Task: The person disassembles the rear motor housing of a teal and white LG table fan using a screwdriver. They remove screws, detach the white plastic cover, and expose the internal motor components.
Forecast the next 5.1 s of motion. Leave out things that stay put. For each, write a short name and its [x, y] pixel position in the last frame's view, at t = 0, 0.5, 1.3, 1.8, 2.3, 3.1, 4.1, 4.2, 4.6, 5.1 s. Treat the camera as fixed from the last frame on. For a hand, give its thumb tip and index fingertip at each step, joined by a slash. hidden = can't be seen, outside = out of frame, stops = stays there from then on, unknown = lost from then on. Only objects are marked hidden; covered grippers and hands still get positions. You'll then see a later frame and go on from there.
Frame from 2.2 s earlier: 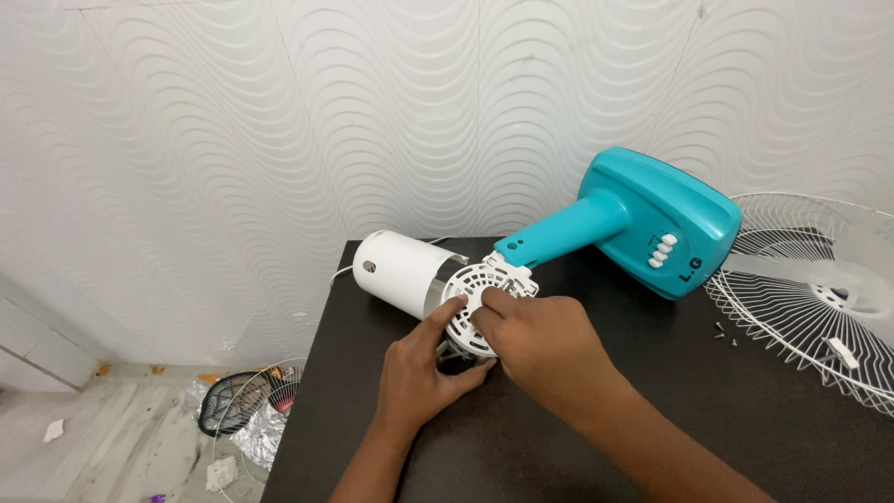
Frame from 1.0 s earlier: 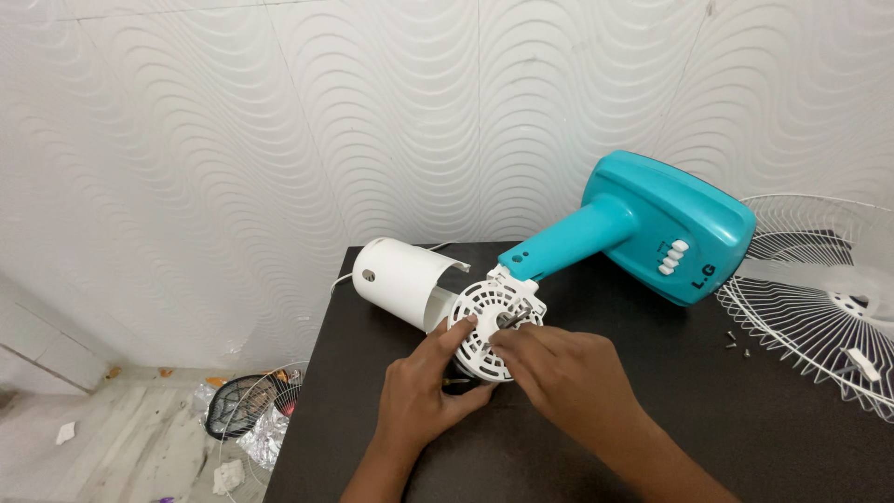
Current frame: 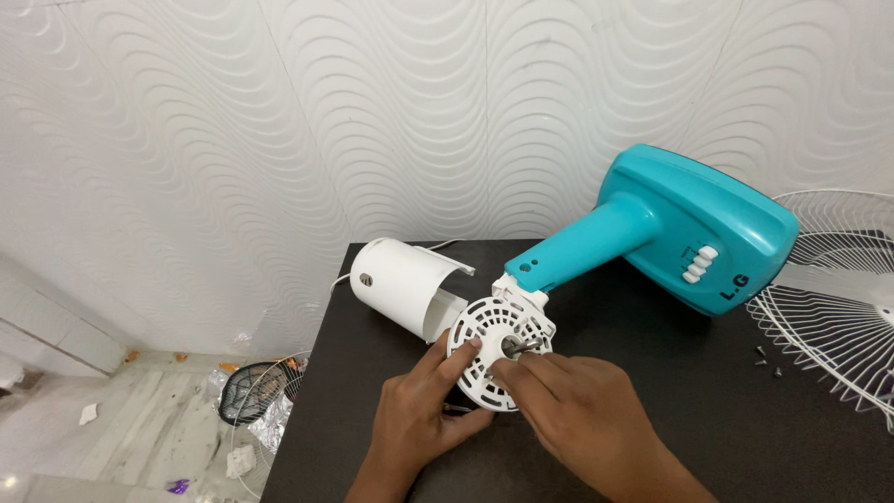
right hand: [513, 395]/[498, 367] [515, 399]/[493, 362] [508, 389]/[491, 367] [508, 389]/[488, 360] [504, 395]/[488, 362] [508, 385]/[496, 362] [508, 383]/[500, 363] [513, 382]/[500, 362] [515, 381]/[502, 359] [521, 417]/[537, 366]

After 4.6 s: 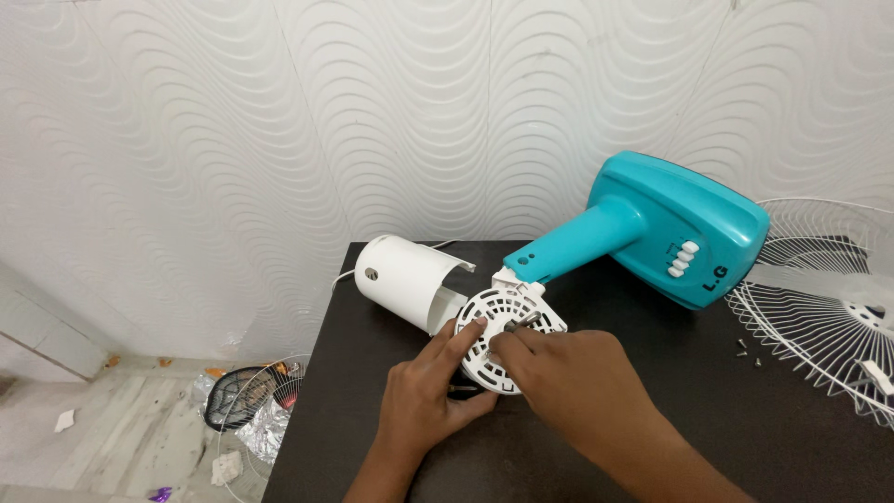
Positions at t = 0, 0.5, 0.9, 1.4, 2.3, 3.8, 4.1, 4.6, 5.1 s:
right hand: [516, 366]/[504, 345] [523, 398]/[537, 351] [530, 398]/[560, 371] [468, 401]/[475, 378] [593, 359]/[590, 347] [574, 369]/[565, 346] [571, 362]/[561, 341] [554, 370]/[552, 341] [544, 359]/[565, 329]

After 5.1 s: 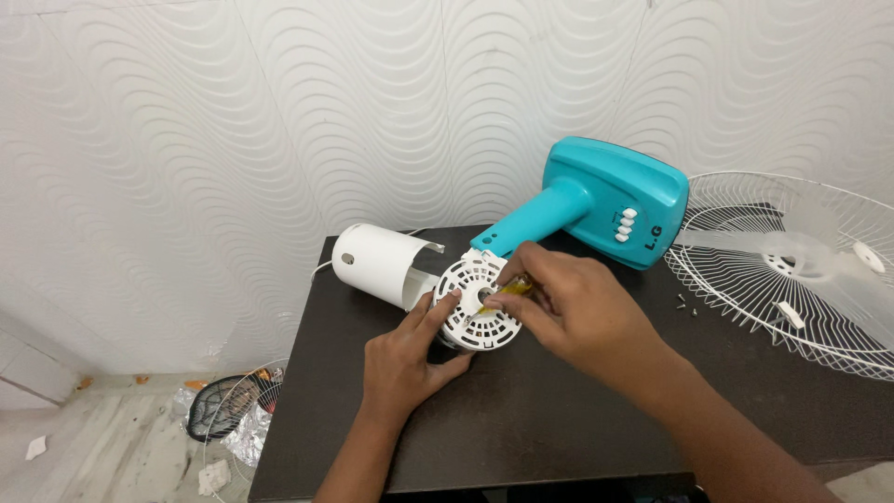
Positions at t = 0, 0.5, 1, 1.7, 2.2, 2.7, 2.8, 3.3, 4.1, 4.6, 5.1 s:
yellow-handled screwdriver: [508, 292] [503, 297] [498, 299] [512, 310] [505, 315] [508, 305] [510, 305] [511, 328] [511, 318] [510, 313] [509, 323]
right hand: [494, 306]/[511, 282] [506, 288]/[513, 263] [509, 306]/[517, 279] [511, 317]/[523, 300] [512, 305]/[539, 301] [525, 312]/[525, 285] [534, 305]/[529, 282] [520, 308]/[561, 328] [523, 311]/[551, 309] [530, 312]/[538, 294] [521, 318]/[561, 327]

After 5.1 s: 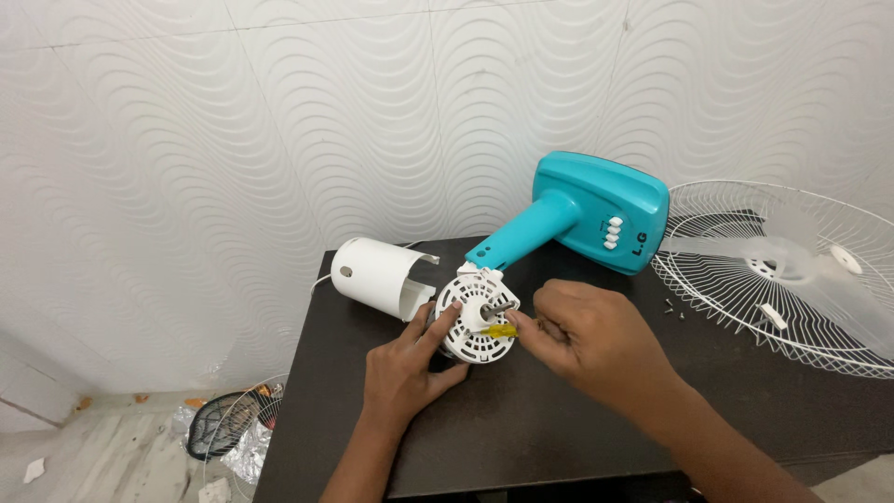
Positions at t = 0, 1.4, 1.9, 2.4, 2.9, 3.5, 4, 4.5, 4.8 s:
yellow-handled screwdriver: [503, 330] [505, 317] [508, 311] [530, 320] [510, 326] [503, 341] [538, 321] [511, 330] [508, 327]
left hand: [468, 365]/[456, 302] [471, 365]/[455, 302] [470, 362]/[438, 291] [461, 352]/[402, 274] [459, 353]/[406, 274] [457, 349]/[422, 299] [457, 351]/[426, 290] stops
right hand: [514, 325]/[552, 332] [516, 325]/[522, 295] [530, 317]/[527, 289] [496, 333]/[502, 279] [463, 353]/[474, 282] [455, 355]/[470, 294] [536, 297]/[526, 283] [541, 339]/[544, 320] [530, 338]/[534, 322]

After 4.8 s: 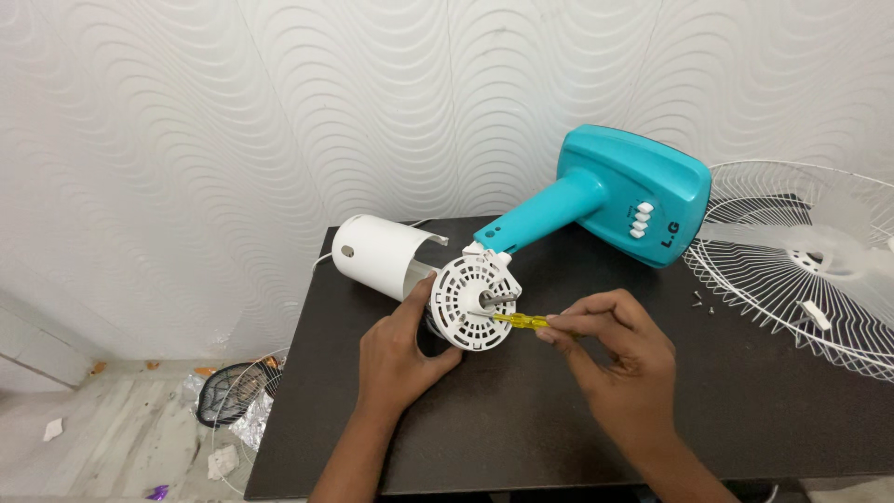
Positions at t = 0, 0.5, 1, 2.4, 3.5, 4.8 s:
yellow-handled screwdriver: [520, 320] [514, 329] [518, 332] [492, 334] [573, 331] [499, 296]
right hand: [544, 334]/[549, 317] [538, 344]/[543, 329] [505, 330]/[517, 318] [493, 355]/[504, 334] [536, 337]/[552, 313] [470, 362]/[460, 272]

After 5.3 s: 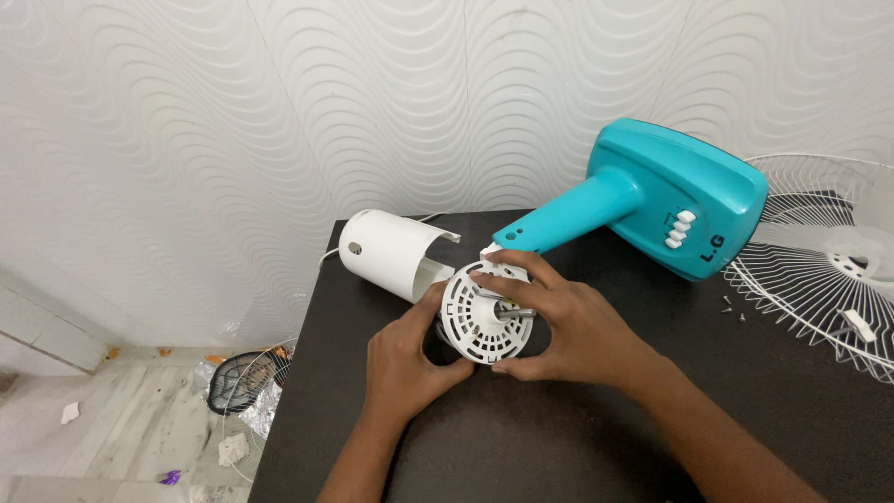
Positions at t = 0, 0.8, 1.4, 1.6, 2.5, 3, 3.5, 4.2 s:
left hand: [475, 358]/[450, 279] [464, 342]/[441, 286] [464, 343]/[442, 285] [470, 344]/[433, 273] [474, 342]/[436, 273] [472, 339]/[435, 276] [473, 341]/[436, 279] [464, 340]/[435, 279]
right hand: [503, 374]/[475, 277] [494, 354]/[464, 274] [491, 357]/[471, 277] [488, 358]/[465, 282] [496, 356]/[467, 284] [491, 357]/[478, 243] [490, 361]/[471, 251] [488, 360]/[467, 250]

